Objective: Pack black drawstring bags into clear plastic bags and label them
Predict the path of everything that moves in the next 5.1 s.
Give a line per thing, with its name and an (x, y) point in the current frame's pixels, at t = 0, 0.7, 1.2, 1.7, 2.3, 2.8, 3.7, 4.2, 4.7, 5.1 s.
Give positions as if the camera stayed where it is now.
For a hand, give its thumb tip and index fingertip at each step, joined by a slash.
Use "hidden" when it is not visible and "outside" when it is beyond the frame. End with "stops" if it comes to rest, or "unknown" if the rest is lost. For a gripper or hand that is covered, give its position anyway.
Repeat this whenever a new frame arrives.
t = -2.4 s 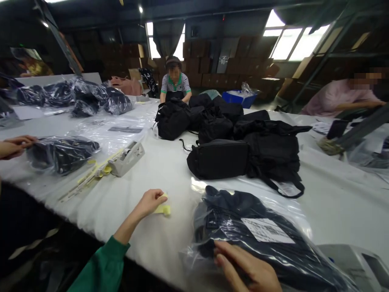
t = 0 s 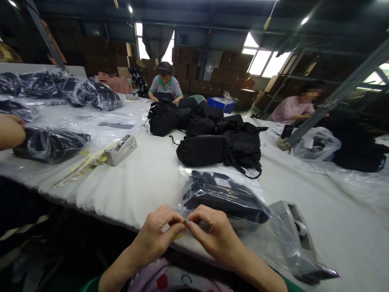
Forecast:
yellow label backing strip: (181, 230) (127, 254) hidden hidden hidden hidden hidden hidden hidden hidden
small white barcode label: (185, 221) (196, 214) (194, 229) (190, 225) (196, 209) (198, 207) (247, 166) (236, 181) (228, 185) (226, 190)
left hand: (182, 223)/(180, 229) (133, 245)/(127, 254) (130, 239)/(130, 235) (189, 229)/(182, 238) (188, 210)/(186, 216) (191, 209)/(188, 214) (221, 165)/(224, 167) (221, 190)/(228, 189) (221, 195)/(228, 194) (222, 195)/(227, 196)
right hand: (189, 222)/(189, 228) (204, 209)/(198, 217) (201, 214)/(197, 231) (196, 214)/(197, 230) (208, 212)/(201, 215) (207, 208)/(202, 210) (249, 165)/(248, 168) (238, 177)/(239, 184) (230, 183)/(236, 187) (229, 189)/(234, 192)

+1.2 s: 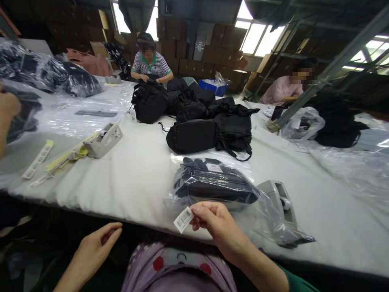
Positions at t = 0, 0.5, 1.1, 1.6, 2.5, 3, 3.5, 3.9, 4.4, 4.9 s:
black bag packed in clear plastic: (214, 183) (214, 183) (214, 183) (214, 183) (219, 178) (219, 180) (223, 180) (223, 181) (219, 181) (217, 183)
small white barcode label: (184, 219) (181, 214) (187, 197) (189, 195) (240, 148) (228, 164) (220, 169) (219, 174) (218, 171) (220, 169)
left hand: (121, 231)/(122, 227) (179, 218)/(172, 227) (178, 199)/(177, 205) (181, 198)/(178, 203) (213, 149)/(216, 151) (213, 175)/(220, 173) (213, 179)/(220, 178) (214, 179)/(220, 179) (215, 181)/(225, 176) (206, 177)/(214, 171)
right hand: (191, 203)/(187, 221) (186, 203)/(188, 219) (199, 200)/(192, 202) (197, 196)/(193, 197) (241, 147)/(240, 150) (230, 161)/(231, 167) (223, 167)/(228, 171) (221, 172)/(227, 175) (222, 176)/(228, 179) (235, 175)/(228, 173)

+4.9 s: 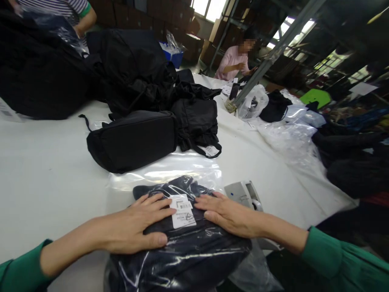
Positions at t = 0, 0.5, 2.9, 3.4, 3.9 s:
right hand: (206, 214)/(195, 204) (233, 219)/(219, 223) unknown

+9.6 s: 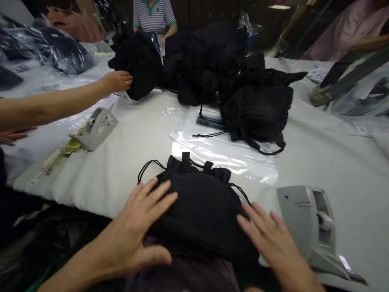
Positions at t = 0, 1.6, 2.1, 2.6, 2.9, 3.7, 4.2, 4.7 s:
black drawstring bag: (198, 207) hidden hidden hidden hidden hidden hidden (199, 175)
black drawstring bag: (257, 114) (265, 108) (190, 98) (157, 110) (146, 102) stops
black drawstring bag: (207, 57) (207, 57) (207, 57) (207, 57) (207, 71) (184, 30) (178, 74) (198, 78)
black drawstring bag: (261, 75) (261, 75) (261, 75) (261, 75) (264, 104) (256, 81) (249, 75) (249, 75)
left hand: (158, 214)/(158, 178) (256, 107)/(235, 100) (174, 88)/(164, 82) (150, 79)/(141, 72) (186, 71)/(166, 61) (156, 43)/(160, 48) (144, 73)/(141, 75) (192, 97)/(192, 88)

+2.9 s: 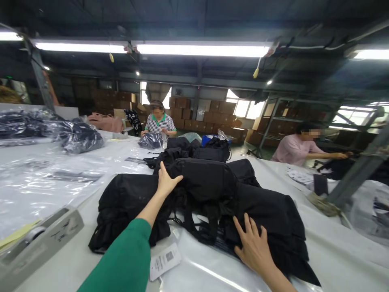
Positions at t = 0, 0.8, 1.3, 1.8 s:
black drawstring bag: (204, 182) (183, 152) (172, 181) (193, 185)
black drawstring bag: (270, 223) (248, 188) (238, 178) (238, 178)
left hand: (180, 174)/(162, 162) (155, 151)/(158, 154) (136, 166)/(132, 167) (184, 201)/(185, 188)
right hand: (243, 239)/(236, 215) (260, 168)/(259, 163) (158, 201)/(155, 191) (186, 213)/(183, 203)

